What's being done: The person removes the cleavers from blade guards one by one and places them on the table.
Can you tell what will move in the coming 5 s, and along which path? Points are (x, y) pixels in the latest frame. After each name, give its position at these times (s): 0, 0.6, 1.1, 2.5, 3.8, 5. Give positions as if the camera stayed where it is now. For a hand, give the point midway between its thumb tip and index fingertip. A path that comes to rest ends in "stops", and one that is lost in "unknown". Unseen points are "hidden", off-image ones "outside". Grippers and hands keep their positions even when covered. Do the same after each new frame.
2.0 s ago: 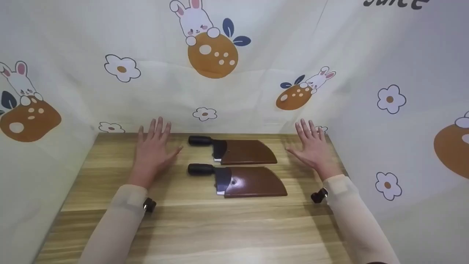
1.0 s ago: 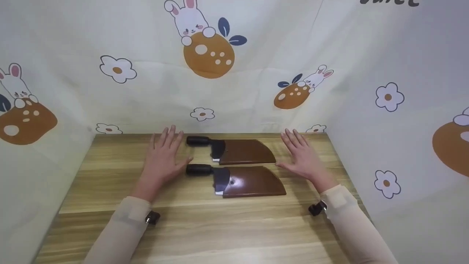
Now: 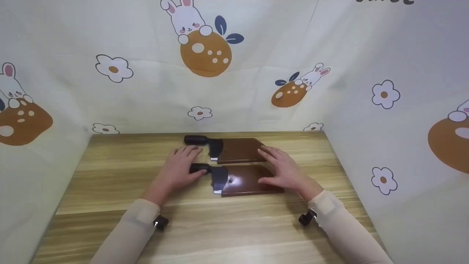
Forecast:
left hand: (202, 161) (206, 169) (206, 171) (207, 170) (211, 167) (203, 167)
right hand: (256, 167) (246, 177) (240, 182) (240, 180) (243, 179) (248, 177)

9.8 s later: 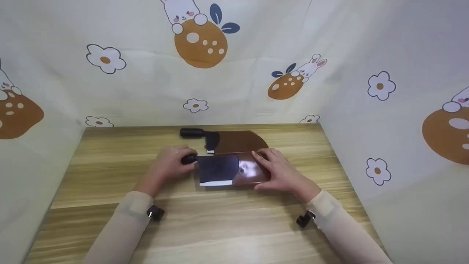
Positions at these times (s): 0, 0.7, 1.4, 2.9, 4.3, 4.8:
black-handled cleaver: (210, 169) (208, 169) (208, 169) (204, 170) (198, 171) (194, 171)
brown leather blade guard: (259, 169) (261, 169) (261, 169) (266, 170) (268, 170) (273, 169)
left hand: (194, 162) (192, 162) (192, 162) (187, 163) (181, 163) (177, 164)
right hand: (250, 172) (253, 172) (253, 173) (258, 174) (261, 173) (266, 171)

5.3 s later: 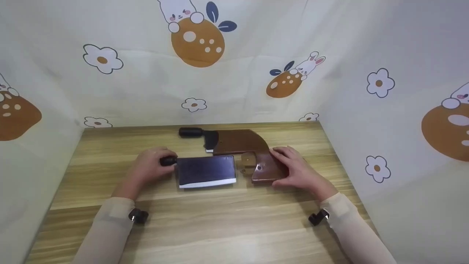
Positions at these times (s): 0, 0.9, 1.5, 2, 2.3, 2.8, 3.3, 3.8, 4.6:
brown leather blade guard: (274, 168) (271, 172) (269, 171) (269, 171) (268, 171) (265, 172) stops
left hand: (174, 163) (174, 166) (173, 169) (173, 168) (172, 168) (174, 162) (185, 147) (197, 136) (201, 134)
right hand: (269, 170) (264, 173) (263, 174) (263, 175) (263, 173) (264, 163) (253, 152) (245, 146) (231, 144)

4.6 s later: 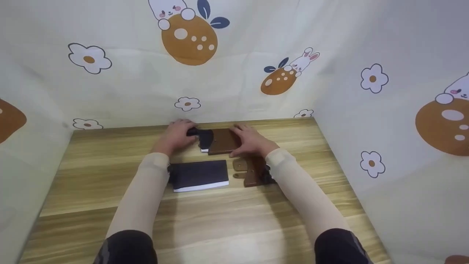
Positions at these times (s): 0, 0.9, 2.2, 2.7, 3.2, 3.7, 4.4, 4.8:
brown leather blade guard: (231, 141) (228, 142) (237, 138) (237, 137) (237, 138) (240, 137) stops

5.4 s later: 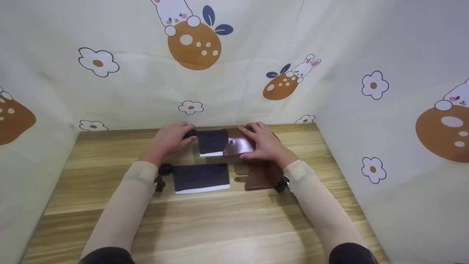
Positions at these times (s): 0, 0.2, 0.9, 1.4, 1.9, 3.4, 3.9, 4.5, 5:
black-handled cleaver: (209, 142) (208, 142) (205, 143) (204, 143) (202, 142) (196, 142) (192, 142) (190, 143) (189, 146)
brown leather blade guard: (246, 142) (246, 142) (250, 142) (251, 142) (253, 141) (258, 141) stops
left hand: (193, 137) (192, 137) (189, 137) (188, 137) (186, 137) (179, 136) (175, 137) stops
right hand: (237, 144) (237, 144) (239, 144) (241, 144) (242, 144) (250, 142) stops

